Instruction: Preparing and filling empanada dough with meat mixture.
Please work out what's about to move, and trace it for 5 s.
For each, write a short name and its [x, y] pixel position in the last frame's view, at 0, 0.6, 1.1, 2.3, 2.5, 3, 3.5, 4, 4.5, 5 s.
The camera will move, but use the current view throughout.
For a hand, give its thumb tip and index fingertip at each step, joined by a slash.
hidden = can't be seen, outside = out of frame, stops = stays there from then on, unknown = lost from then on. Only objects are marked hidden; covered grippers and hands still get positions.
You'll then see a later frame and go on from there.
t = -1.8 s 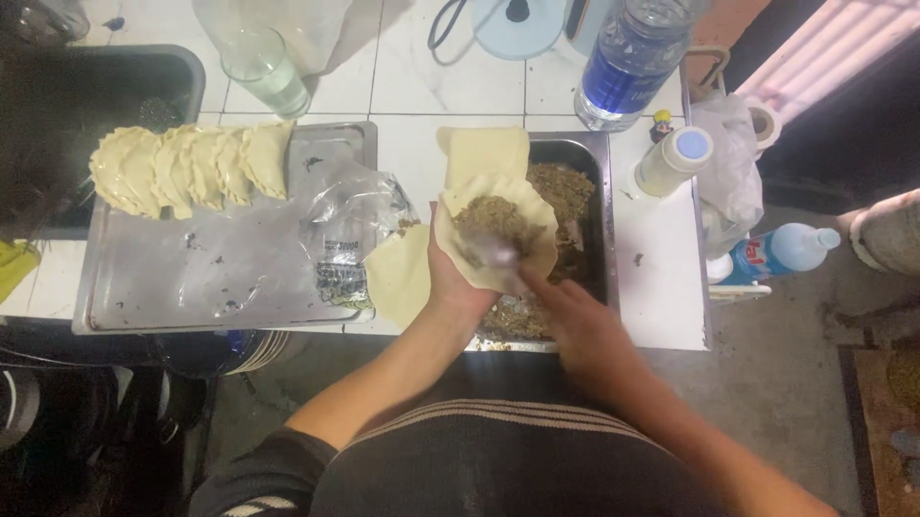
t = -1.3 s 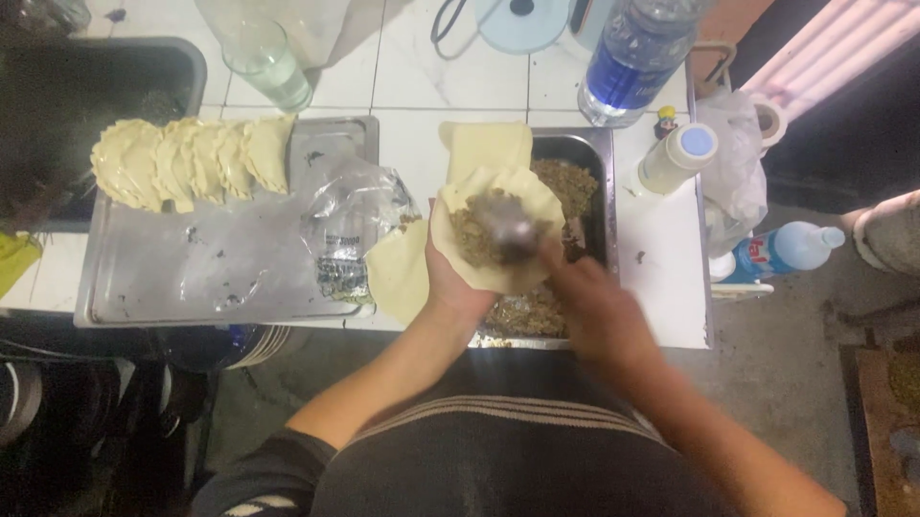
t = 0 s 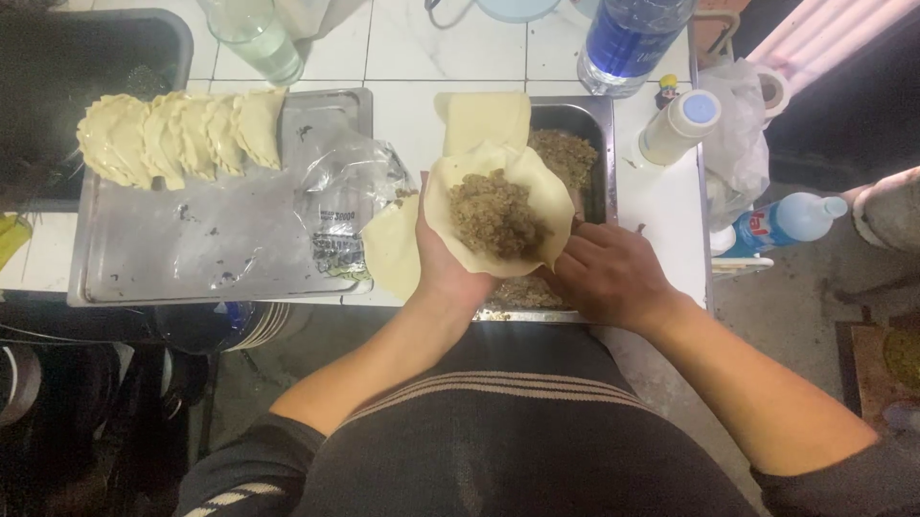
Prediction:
meat-filled empanada: [497, 210] [495, 215] [503, 217] [515, 197] [513, 199] [514, 207] [511, 212] [517, 223] [516, 235] [519, 247]
left hand: [440, 166]/[475, 152] [438, 174]/[497, 153] [444, 177]/[507, 160] [538, 248]/[531, 185] [524, 241]/[520, 171] [520, 236]/[523, 178] [517, 227]/[524, 183] [519, 234]/[531, 200] [509, 227]/[531, 216] [509, 233]/[541, 215]
right hand: [540, 274]/[561, 269] [527, 272]/[558, 273] [517, 281]/[567, 272] [542, 267]/[560, 269] [541, 266]/[567, 274] [552, 242]/[544, 247] [535, 252]/[552, 260] [534, 256]/[551, 263] [531, 272]/[550, 271] [525, 274]/[562, 287]

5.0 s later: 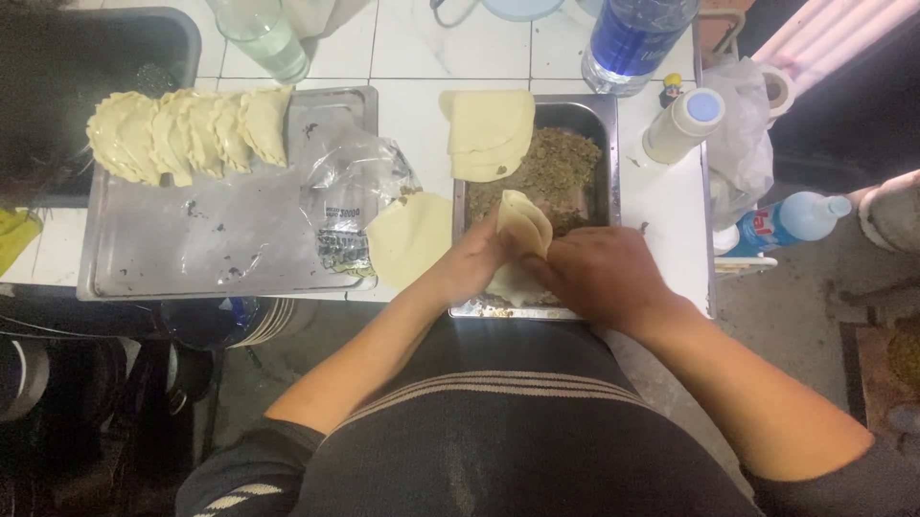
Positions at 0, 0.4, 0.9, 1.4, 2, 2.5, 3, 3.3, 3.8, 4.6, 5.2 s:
meat-filled empanada: [522, 241] [526, 253] [531, 261] [530, 268] [503, 199] [501, 195] [495, 188] [490, 191] [498, 185] [505, 191] [511, 183]
left hand: [512, 226]/[544, 210] [509, 230]/[556, 208] [534, 272]/[563, 201] [545, 299]/[552, 229] [503, 208]/[512, 173] [498, 198]/[496, 156] [488, 187]/[491, 151] [479, 179]/[485, 150] [494, 187]/[493, 146] [498, 189]/[508, 153] [521, 216]/[520, 158]
right hand: [528, 268]/[564, 281] [526, 247]/[563, 259] [534, 252]/[568, 257] [534, 225]/[567, 234] [526, 252]/[539, 261] [522, 252]/[532, 262] [522, 260]/[518, 256] [549, 248]/[548, 224] [529, 259]/[551, 233] [558, 250]/[554, 244] [543, 266]/[545, 240]

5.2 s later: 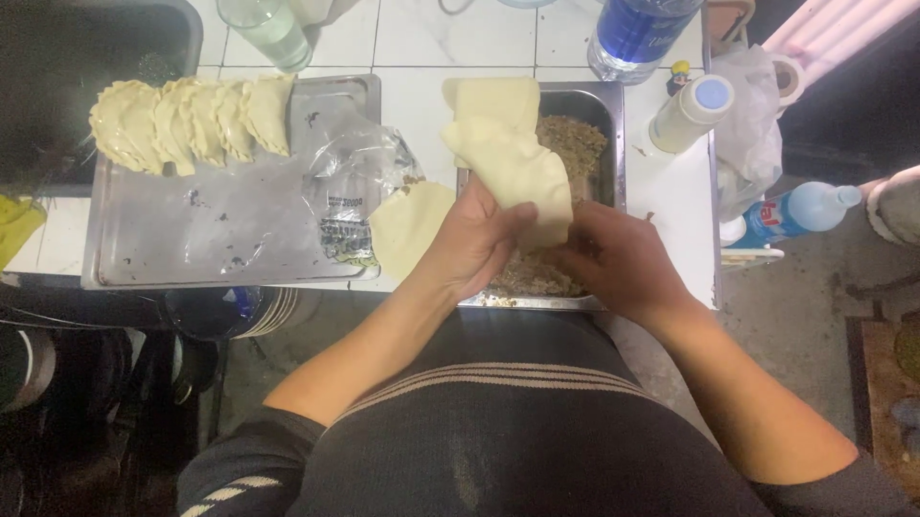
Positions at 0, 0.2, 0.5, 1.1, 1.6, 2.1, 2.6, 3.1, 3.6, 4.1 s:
meat-filled empanada: [517, 174] [518, 174] [520, 177] [524, 185] [526, 188] [529, 208] [527, 199] [522, 207] [530, 218] [526, 233]
left hand: [529, 206]/[527, 148] [533, 212]/[528, 151] [540, 229]/[525, 152] [536, 236]/[530, 156] [548, 247]/[531, 151] [538, 248]/[547, 181] [548, 258]/[531, 161] [536, 257]/[531, 179] [539, 276]/[540, 196] [530, 233]/[533, 189]
right hand: [550, 258]/[552, 231] [551, 257]/[569, 247] [565, 258]/[582, 256] [563, 270]/[579, 251] [574, 258]/[587, 253] [564, 280]/[559, 259] [565, 258]/[579, 247] [593, 240]/[591, 226] [567, 256]/[585, 238] [584, 241]/[581, 221]

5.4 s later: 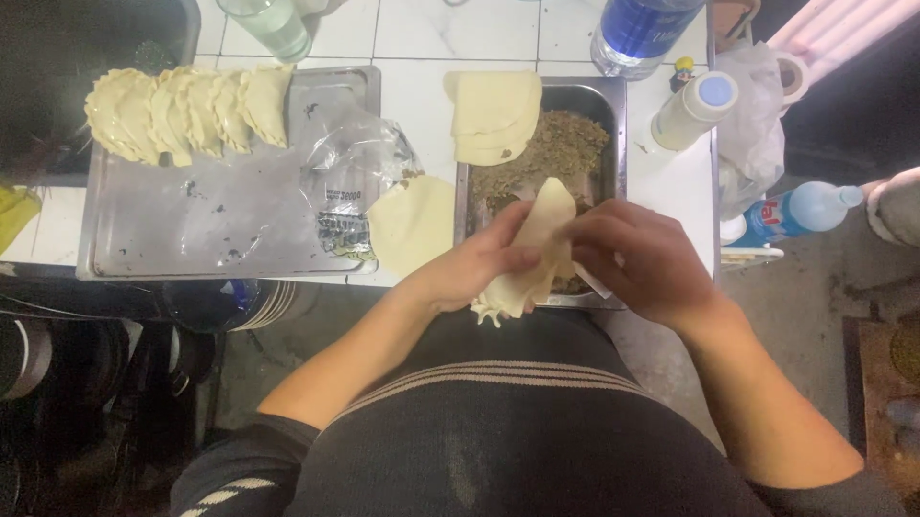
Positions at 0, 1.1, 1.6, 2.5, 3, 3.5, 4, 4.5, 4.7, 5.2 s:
meat-filled empanada: [532, 251] [529, 257] [539, 264] [519, 304] [536, 291] [476, 251] [442, 221] [291, 219] [258, 227] [152, 231]
left hand: [538, 256]/[546, 205] [535, 272]/[531, 199] [544, 294]/[548, 217] [522, 319]/[551, 246] [521, 324]/[538, 260] [470, 278]/[461, 215] [383, 262]/[398, 194] [190, 202]/[165, 198] [176, 201]/[169, 204] [128, 214]/[126, 220]
right hand: [578, 252]/[572, 231] [585, 235]/[582, 211] [570, 242]/[581, 220] [591, 266]/[572, 244] [580, 238]/[579, 217] [511, 242]/[511, 207] [439, 249]/[445, 212] [270, 244]/[263, 194] [240, 239]/[227, 205] [141, 221]/[109, 222]

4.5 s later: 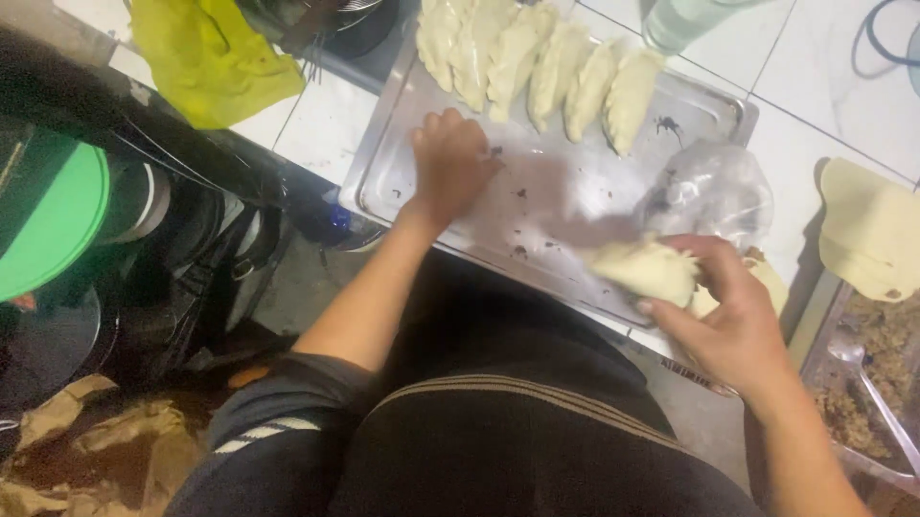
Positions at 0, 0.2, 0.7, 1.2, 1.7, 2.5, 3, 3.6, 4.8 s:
meat-filled empanada: [644, 270] [582, 245] [459, 180] [442, 185] [466, 174] stops
round dough discs stuck together: [750, 290] [750, 290] [750, 290] [750, 290] [750, 290] [750, 290] [750, 290] [750, 290] [897, 377]
left hand: [497, 161]/[481, 145] [480, 148]/[472, 147] [420, 132]/[414, 137] [428, 140]/[423, 144] [430, 137]/[424, 125] [779, 352]/[797, 330] [826, 337]/[832, 319] [911, 338]/[894, 331] outside
right hand: [643, 308]/[665, 247] [590, 268]/[592, 221] [478, 179]/[443, 160] [470, 171]/[418, 159] [669, 221]/[668, 187] [903, 458]/[914, 441] outside outside outside

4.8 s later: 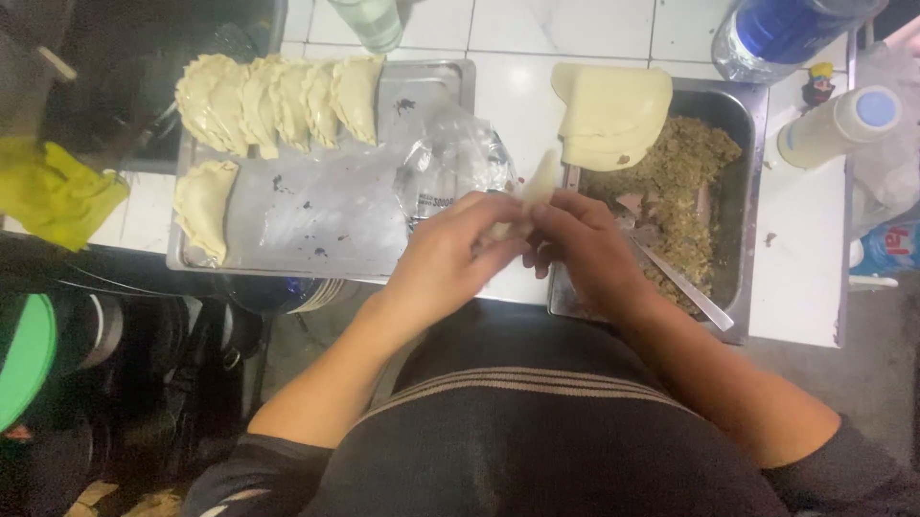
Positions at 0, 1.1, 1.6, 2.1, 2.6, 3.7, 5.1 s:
round dough discs stuck together: [532, 198] [515, 233] [514, 230] [516, 231] [510, 241] [515, 238] [511, 212]
left hand: [519, 234]/[518, 214] [521, 245]/[505, 247] [520, 252]/[500, 246] [509, 235]/[512, 240] [513, 228]/[508, 241] [518, 235]/[502, 246] [468, 181]/[505, 173]
right hand: [538, 205]/[522, 233] [532, 243]/[540, 257] [530, 234]/[532, 255] [535, 232]/[536, 255] [518, 254]/[521, 265] [529, 229]/[532, 245] [527, 238]/[537, 244]

